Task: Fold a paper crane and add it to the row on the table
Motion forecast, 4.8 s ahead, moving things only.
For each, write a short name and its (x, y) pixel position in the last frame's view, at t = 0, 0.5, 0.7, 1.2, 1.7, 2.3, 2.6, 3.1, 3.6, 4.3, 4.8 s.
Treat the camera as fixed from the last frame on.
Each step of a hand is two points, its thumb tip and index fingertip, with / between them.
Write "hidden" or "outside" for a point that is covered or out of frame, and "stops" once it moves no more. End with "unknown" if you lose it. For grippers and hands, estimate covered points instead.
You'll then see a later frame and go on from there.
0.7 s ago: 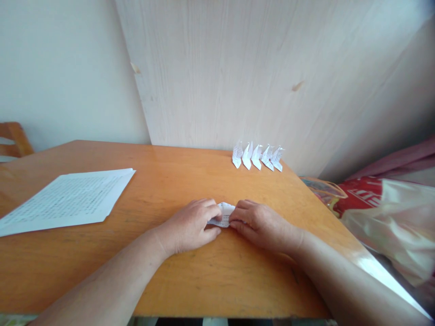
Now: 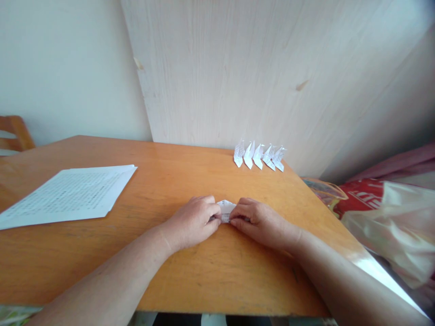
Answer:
right hand: (236, 223)/(231, 225) (233, 219)/(232, 223) (233, 218)/(235, 222) (235, 218)/(237, 222) (235, 218)/(238, 220) (234, 218)/(238, 221) (234, 218)/(238, 221) (237, 219)/(237, 219) (237, 220)/(237, 219) (245, 207)/(243, 209) (240, 215)/(246, 219)

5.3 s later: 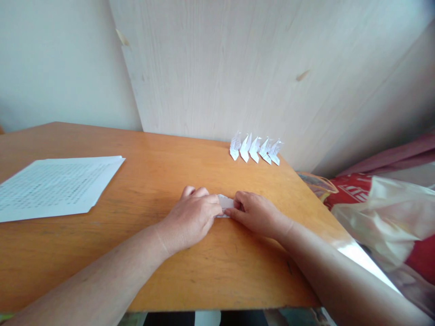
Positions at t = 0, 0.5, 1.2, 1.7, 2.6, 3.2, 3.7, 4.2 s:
folded printed paper crane: (225, 206) (228, 207) (229, 207) (223, 207) (216, 207) stops
left hand: (215, 213)/(220, 223) (216, 213)/(222, 221) (212, 214)/(222, 219) (214, 212)/(220, 217) (200, 216)/(204, 218) (210, 212)/(202, 216) (206, 211)/(203, 214) (199, 212)/(205, 213)
right hand: (228, 211)/(238, 212) (240, 213)/(249, 211) (242, 204)/(243, 207) (231, 222)/(227, 227) (226, 225)/(220, 231) (227, 228)/(221, 231) (224, 235)/(220, 230) (216, 241)/(212, 226)

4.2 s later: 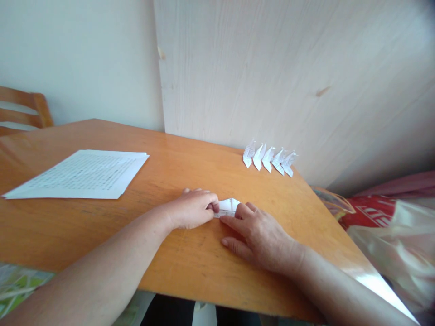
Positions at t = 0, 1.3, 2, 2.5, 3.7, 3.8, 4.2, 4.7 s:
folded printed paper crane: (227, 208) (231, 210) (240, 210) (236, 214) (234, 216) stops
left hand: (211, 211)/(217, 213) (218, 213)/(216, 213) (224, 219)/(232, 224) (234, 215)/(231, 215) (224, 225)/(231, 220) (227, 229)/(230, 220) (224, 222)/(224, 225) (221, 221)/(222, 224)
right hand: (227, 241)/(223, 226) (241, 233)/(240, 231) (254, 205)/(245, 204) (252, 218)/(242, 220) (249, 224)/(241, 220) (248, 226)/(239, 221) (243, 226)/(241, 227) (241, 221)/(238, 227)

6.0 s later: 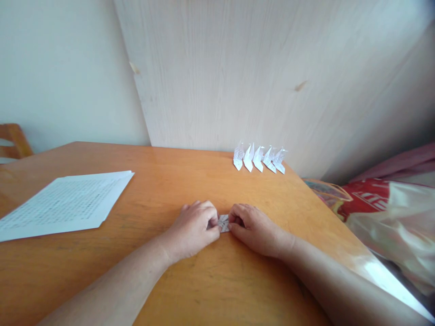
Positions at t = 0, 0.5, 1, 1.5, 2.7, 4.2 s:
left hand: (215, 227)/(214, 229) (217, 227)/(222, 224) (217, 226)/(225, 227) (218, 226)/(225, 228) (217, 225)/(221, 217) (207, 228)/(204, 232)
right hand: (237, 226)/(233, 227) (237, 226)/(232, 228) (238, 224)/(233, 226) (230, 224)/(231, 200) (238, 263)/(219, 217) unknown

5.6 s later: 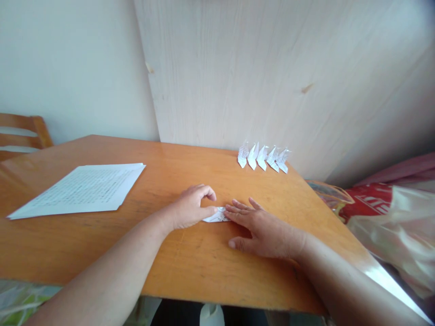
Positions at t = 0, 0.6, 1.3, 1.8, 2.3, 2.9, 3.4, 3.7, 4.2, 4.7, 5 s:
folded printed paper crane: (219, 216) (226, 215) (237, 192) (232, 210) outside hidden hidden hidden hidden hidden hidden
left hand: (215, 210)/(215, 203) (211, 215)/(222, 208) (208, 180)/(206, 167) (226, 212)/(231, 210) outside unknown
right hand: (233, 247)/(220, 214) (237, 208)/(229, 206) (243, 195)/(246, 198) (241, 213)/(239, 214) outside unknown

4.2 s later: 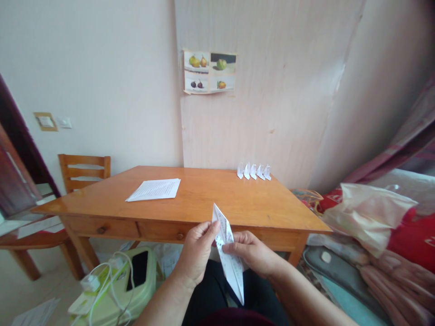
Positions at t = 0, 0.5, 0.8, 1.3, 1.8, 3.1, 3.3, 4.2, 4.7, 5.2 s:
folded printed paper crane: (228, 251) (225, 254) (225, 256) (227, 249) (224, 241) (223, 234) (225, 236) (225, 233) (223, 232) (222, 236)
left hand: (220, 224)/(222, 234) (225, 227)/(224, 231) (220, 222)/(219, 227) (216, 224)/(219, 231) (223, 229)/(225, 236) (222, 230)/(223, 238) (225, 231)/(227, 235) (226, 232)/(227, 229) (223, 231)/(224, 233) (219, 231)/(221, 233)
right hand: (225, 249)/(225, 257) (221, 252)/(227, 260) (221, 254)/(228, 261) (223, 245)/(222, 254) (231, 234)/(233, 246) (233, 227)/(233, 237) (231, 230)/(232, 238) (230, 232)/(235, 233) (230, 233)/(233, 231) (232, 232)/(231, 238)

